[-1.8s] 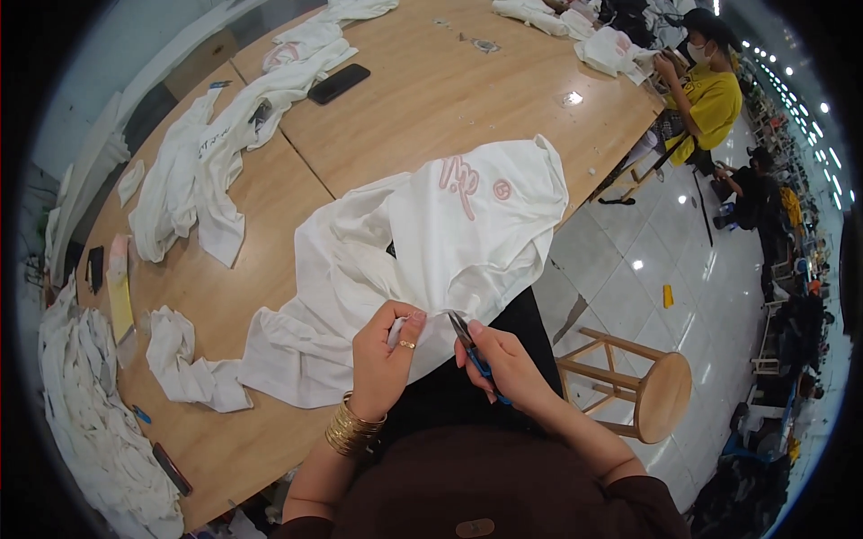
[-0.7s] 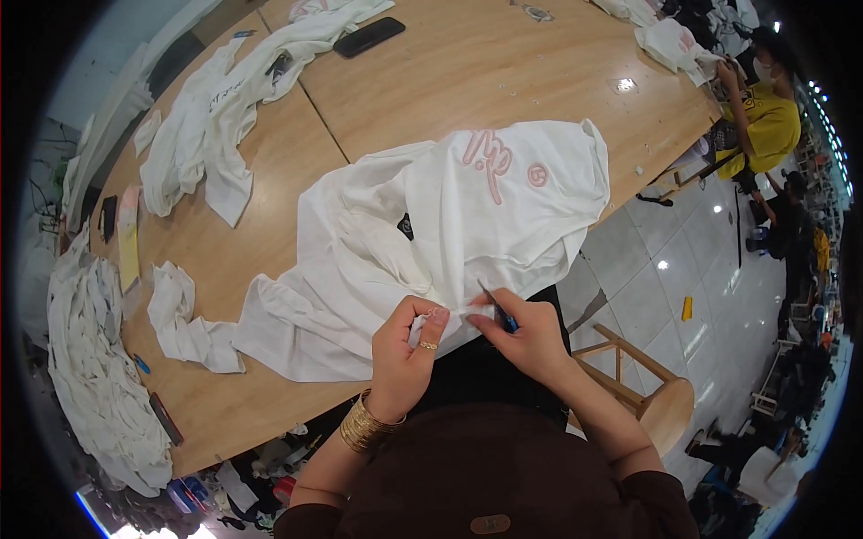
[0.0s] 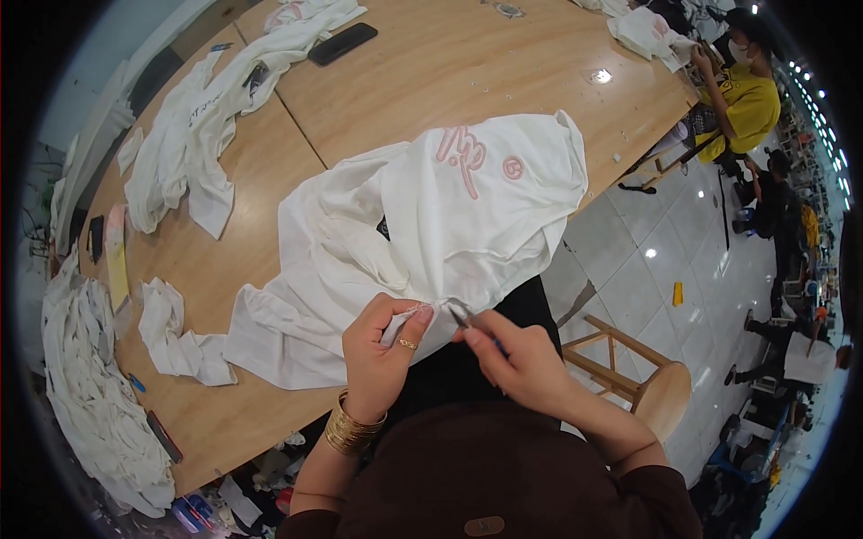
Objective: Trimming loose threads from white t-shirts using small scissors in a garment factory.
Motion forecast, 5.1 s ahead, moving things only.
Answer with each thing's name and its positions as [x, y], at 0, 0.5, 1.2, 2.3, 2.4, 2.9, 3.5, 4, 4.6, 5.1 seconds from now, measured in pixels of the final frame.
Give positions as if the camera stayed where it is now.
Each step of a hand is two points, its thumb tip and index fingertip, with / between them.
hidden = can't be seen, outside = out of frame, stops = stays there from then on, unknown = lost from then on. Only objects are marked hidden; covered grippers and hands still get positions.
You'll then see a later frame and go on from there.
white t-shirt with pink lettering: [410, 245] [409, 241] [500, 218] [486, 214] [483, 213] [465, 218] [466, 218] [476, 219] [424, 239] [415, 246]
small blue-handled thread scissors: [479, 331] [467, 330] [458, 284] [439, 281] [441, 280] [442, 289] [462, 277] [442, 297] [486, 312] [465, 329]
left hand: [423, 313]/[418, 311] [423, 314]/[418, 310] [394, 300]/[388, 296] [402, 304]/[399, 301] [405, 304]/[400, 303] [412, 304]/[406, 306] [405, 300]/[397, 304] [411, 306]/[405, 304] [425, 310]/[422, 308] [429, 321]/[428, 316]
right hand: [468, 337]/[473, 333] [460, 337]/[466, 333] [445, 288]/[442, 283] [441, 298]/[444, 277] [442, 297]/[446, 277] [448, 306]/[455, 282] [456, 296]/[464, 286] [438, 310]/[442, 291] [478, 326]/[469, 320] [467, 345]/[474, 340]

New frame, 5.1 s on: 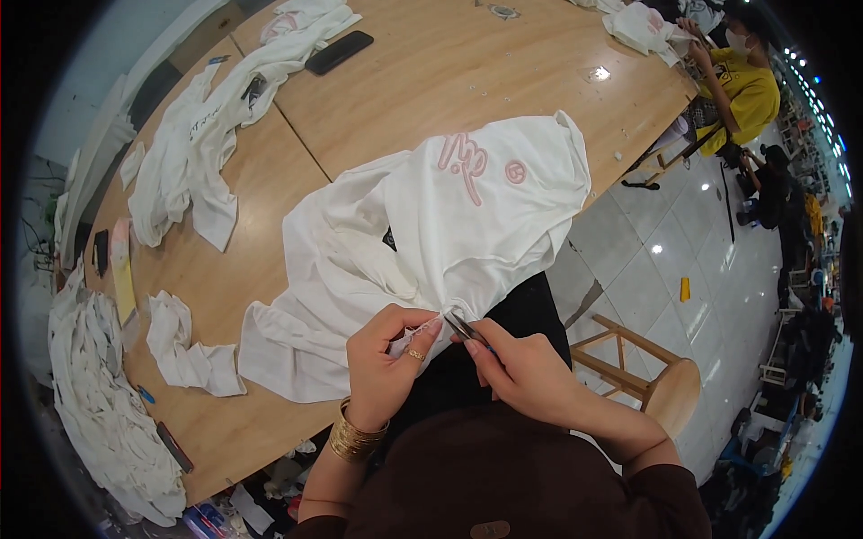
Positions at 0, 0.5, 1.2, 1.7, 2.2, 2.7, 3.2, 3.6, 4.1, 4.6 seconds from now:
small blue-handled thread scissors: [468, 333] [471, 310] [463, 328] [481, 342] [481, 339] [473, 334] [473, 335] [470, 333] [464, 318] [466, 327]
right hand: [470, 349]/[477, 344] [476, 317]/[472, 342] [473, 335]/[476, 353] [466, 349]/[489, 342] [467, 347]/[493, 341] [462, 343]/[477, 337] [464, 345]/[482, 337] [465, 344]/[478, 339] [466, 329]/[480, 330] [474, 336]/[485, 350]

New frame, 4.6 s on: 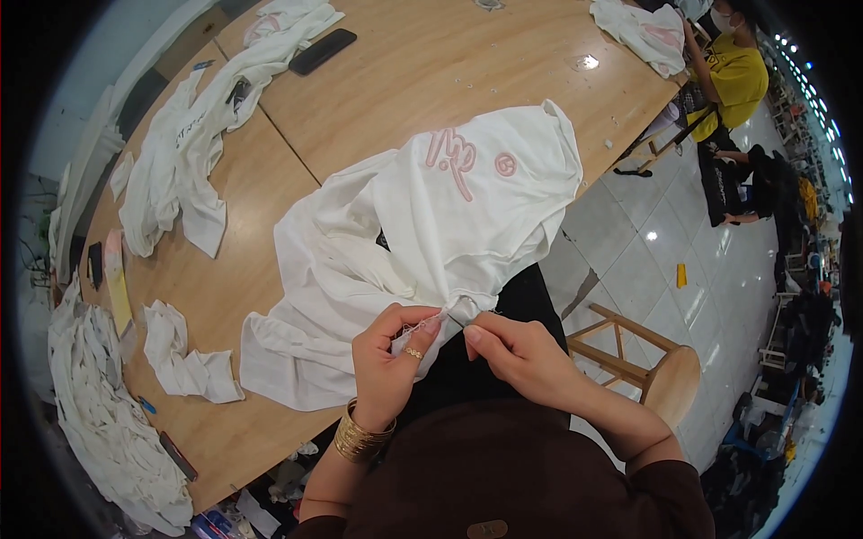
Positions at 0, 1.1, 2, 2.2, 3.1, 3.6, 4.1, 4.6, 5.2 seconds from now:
small blue-handled thread scissors: [461, 325] [463, 323] [462, 327] [462, 326] [502, 288] [452, 331] [450, 327] [451, 325] [457, 340]
left hand: [431, 324]/[435, 313] [430, 330]/[433, 319] [430, 335]/[435, 321] [430, 335]/[435, 321] [421, 325]/[416, 321] stops
right hand: [470, 334]/[482, 348] [473, 333]/[481, 349] [472, 336]/[483, 352] [471, 337]/[482, 352] [486, 292]/[489, 271] [455, 347]/[467, 344] [453, 342]/[469, 341] [454, 341]/[470, 340] [459, 314]/[457, 354]

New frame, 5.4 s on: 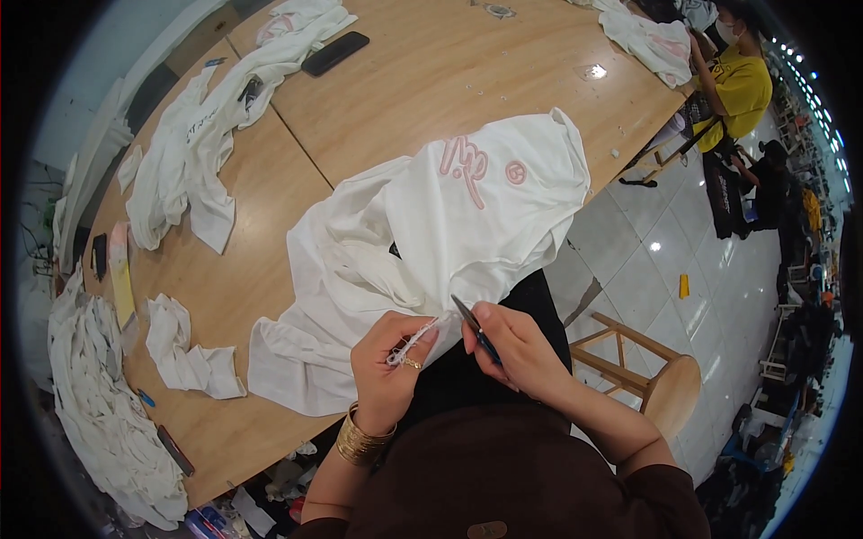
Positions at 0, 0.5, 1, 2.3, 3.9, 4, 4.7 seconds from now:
small blue-handled thread scissors: [480, 336] [474, 352] [460, 332] [462, 330] [470, 315] [469, 320] [481, 319]
right hand: [478, 305]/[473, 352] [475, 326]/[475, 369] [466, 336]/[481, 347] [471, 332]/[484, 358] [481, 320]/[488, 342] [480, 323]/[487, 346] [456, 333]/[462, 329]

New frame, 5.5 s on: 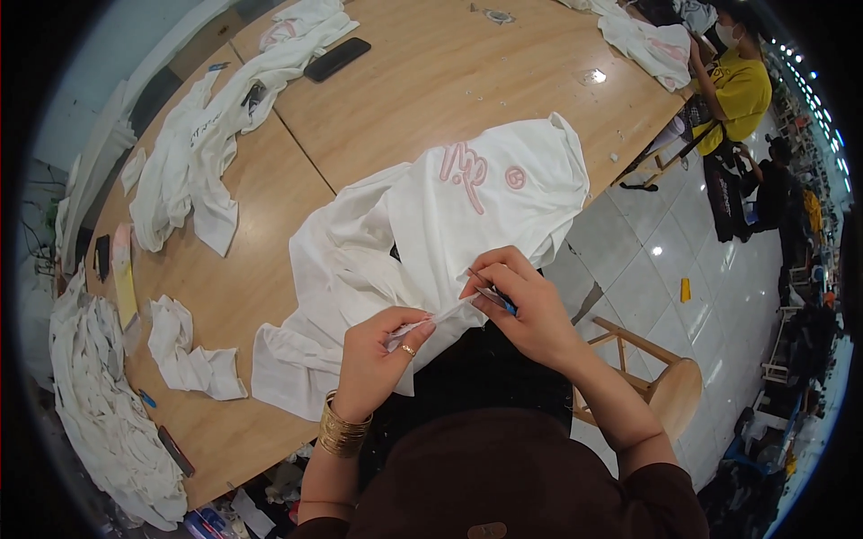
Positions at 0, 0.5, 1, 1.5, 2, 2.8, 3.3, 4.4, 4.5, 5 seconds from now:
small blue-handled thread scissors: [496, 298] [521, 283] [467, 340] [464, 336] [463, 336] [471, 340] [493, 339] [476, 351] [476, 351] [484, 344]
left hand: [421, 323]/[420, 318] [425, 323]/[424, 324] [432, 329]/[430, 328] [438, 332]/[435, 323] [438, 333]/[434, 325] [432, 333]/[431, 324] [433, 332]/[435, 323] stops
right hand: [479, 295]/[475, 283] [496, 289]/[494, 278] [461, 350]/[474, 361] [462, 348]/[477, 347] [460, 350]/[474, 354] [454, 342]/[454, 360] [487, 295]/[475, 340] [473, 331]/[480, 370] [472, 332]/[480, 370] unknown

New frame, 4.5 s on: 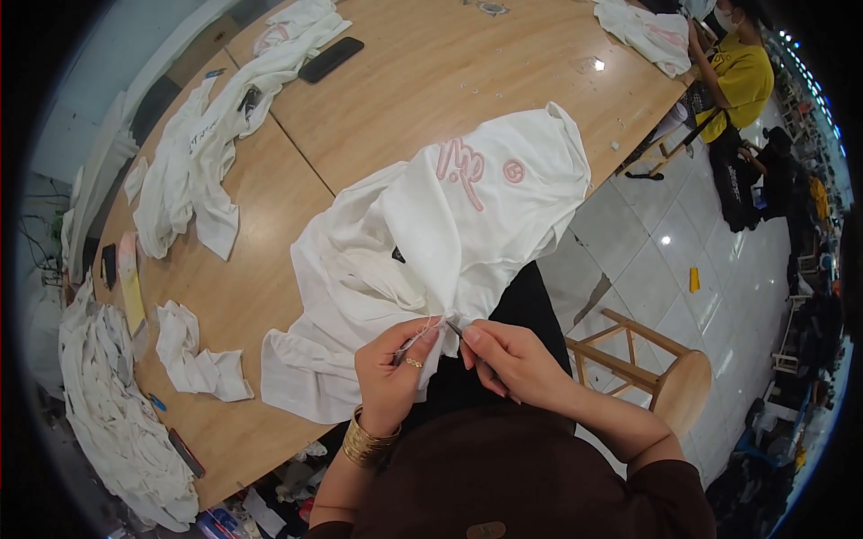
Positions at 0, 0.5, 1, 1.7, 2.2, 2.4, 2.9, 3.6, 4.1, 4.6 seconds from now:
small blue-handled thread scissors: [473, 349] [482, 341] [490, 334] [463, 334] [473, 321] [467, 336] [464, 333] [465, 335] [467, 337] [499, 317]

